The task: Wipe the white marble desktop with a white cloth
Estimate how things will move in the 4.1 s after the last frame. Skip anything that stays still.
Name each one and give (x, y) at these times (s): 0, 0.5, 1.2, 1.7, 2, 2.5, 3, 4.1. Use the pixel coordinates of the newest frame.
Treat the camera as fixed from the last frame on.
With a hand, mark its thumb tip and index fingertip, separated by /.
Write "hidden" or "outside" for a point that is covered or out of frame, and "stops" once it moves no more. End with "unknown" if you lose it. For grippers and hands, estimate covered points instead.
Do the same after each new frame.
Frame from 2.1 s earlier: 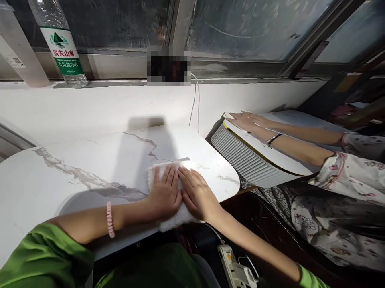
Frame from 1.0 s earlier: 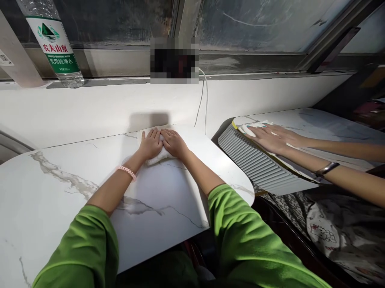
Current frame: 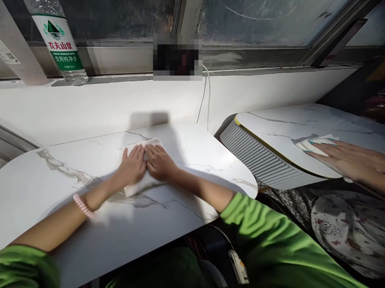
white cloth: (144, 166) (138, 147) (123, 232) (95, 169) (95, 157) (92, 187) outside (63, 186)
left hand: (143, 162)/(144, 150) (137, 144)/(137, 134) (124, 227)/(123, 200) (95, 165)/(97, 152) (94, 154)/(97, 144) (91, 187)/(93, 170) outside/(3, 242) (61, 186)/(62, 172)
right hand: (147, 162)/(143, 150) (141, 142)/(136, 135) (127, 225)/(115, 203) (100, 162)/(97, 153) (99, 152)/(96, 145) (95, 184)/(91, 169) outside (65, 184)/(61, 171)

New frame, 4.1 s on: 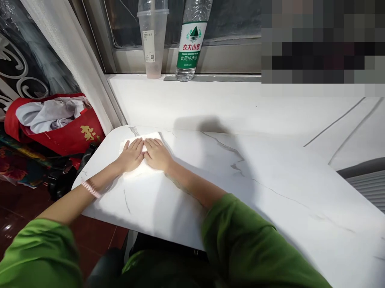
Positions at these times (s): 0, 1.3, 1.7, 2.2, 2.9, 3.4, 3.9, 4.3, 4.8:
white cloth: (143, 154) (171, 145) (186, 195) (193, 176) (199, 149) (215, 217) (213, 151) (213, 145) (230, 214)
left hand: (142, 153)/(143, 142) (173, 138)/(175, 131) (190, 188)/(192, 171) (197, 170)/(200, 157) (200, 146)/(201, 136) (224, 215)/(224, 190) (216, 149)/(218, 139) (215, 143)/(216, 134) (240, 210)/(238, 186)
right hand: (146, 152)/(144, 142) (175, 142)/(175, 132) (192, 192)/(189, 172) (200, 174)/(196, 158) (204, 148)/(202, 138) (225, 217)/(220, 191) (219, 151)/(216, 141) (219, 145)/(215, 135) (242, 214)/(235, 185)

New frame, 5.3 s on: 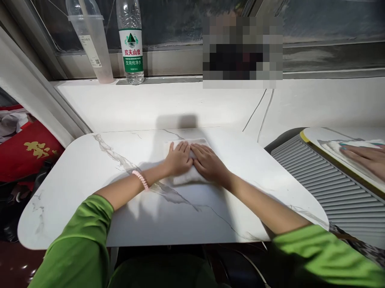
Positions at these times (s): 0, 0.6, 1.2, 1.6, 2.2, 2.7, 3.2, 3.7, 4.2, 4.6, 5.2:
white cloth: (189, 162) (190, 150) (264, 212) (251, 177) (226, 146) (224, 162) (226, 210) (211, 158) (203, 147) (196, 192) (179, 163)
left hand: (191, 157)/(190, 146) (193, 146)/(191, 136) (274, 210)/(257, 183) (262, 174)/(249, 158) (234, 141)/(225, 133) (234, 158)/(226, 147) (236, 211)/(230, 187) (220, 151)/(216, 142) (212, 142)/(206, 134) (206, 189)/(203, 170) (181, 158)/(180, 147)
right hand: (194, 159)/(187, 147) (196, 147)/(191, 138) (275, 209)/(256, 187) (262, 172)/(248, 164) (232, 141)/(224, 136) (233, 157)/(225, 148) (235, 209)/(226, 187) (219, 149)/(213, 144) (212, 141)/(206, 136) (207, 186)/(200, 170) (185, 155)/(179, 148)

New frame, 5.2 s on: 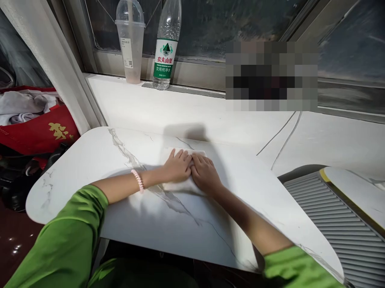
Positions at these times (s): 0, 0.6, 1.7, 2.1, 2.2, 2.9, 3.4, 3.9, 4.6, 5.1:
white cloth: (186, 171) (184, 153) (199, 178) (198, 156) (198, 160) (219, 197) (216, 159) (262, 219) (240, 167) (240, 163)
left hand: (189, 166)/(191, 156) (187, 150)/(188, 142) (203, 174)/(202, 161) (203, 153)/(203, 145) (205, 157)/(205, 148) (227, 194)/(228, 178) (222, 155)/(222, 147) (276, 219)/(266, 194) (256, 167)/(253, 157) (252, 160)/(250, 151)
right hand: (194, 164)/(189, 156) (191, 148)/(187, 143) (207, 173)/(200, 161) (208, 153)/(201, 145) (209, 157)/(204, 149) (232, 194)/(225, 177) (226, 156)/(220, 148) (278, 215)/(263, 193) (258, 167)/(251, 156) (254, 161)/(248, 150)

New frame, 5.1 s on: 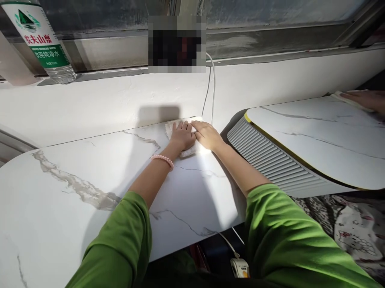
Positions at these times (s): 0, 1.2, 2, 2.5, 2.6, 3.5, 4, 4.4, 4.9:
white cloth: (186, 138) (164, 139) (160, 205) (147, 186) (141, 170) (137, 179) (129, 214) (115, 153) (113, 163)
left hand: (192, 132)/(189, 124) (166, 134)/(169, 126) (164, 200)/(164, 178) (146, 182)/(145, 164) (141, 167)/(141, 152) (136, 176)/(135, 160) (131, 209)/(131, 185) (114, 152)/(117, 141) (112, 162)/(116, 150)
right hand: (195, 132)/(189, 124) (170, 134)/(167, 128) (166, 201)/(158, 177) (150, 179)/(143, 164) (145, 164)/(139, 152) (140, 174)/(133, 160) (134, 207)/(123, 186) (118, 150)/(115, 143) (117, 160)/(114, 150)

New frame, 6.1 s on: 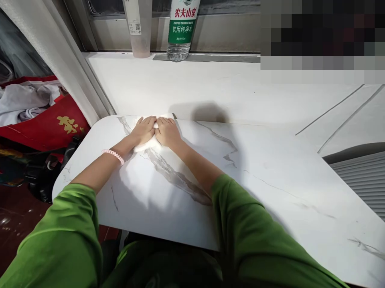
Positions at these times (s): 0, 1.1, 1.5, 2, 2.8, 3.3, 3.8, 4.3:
white cloth: (153, 134) (99, 186) (97, 157) (117, 129) (132, 197) (150, 129) (156, 149) (169, 183)
left hand: (153, 130)/(157, 121) (97, 181)/(104, 161) (96, 152)/(100, 139) (118, 126)/(123, 119) (135, 189)/(138, 167) (152, 122)/(155, 116) (157, 147)/(159, 135) (171, 176)/(174, 158)
right hand: (159, 129)/(155, 123) (97, 180)/(101, 159) (97, 151)/(98, 141) (120, 125)/(121, 120) (137, 190)/(133, 170) (156, 123)/(154, 119) (162, 148)/(158, 137) (175, 177)/(170, 160)

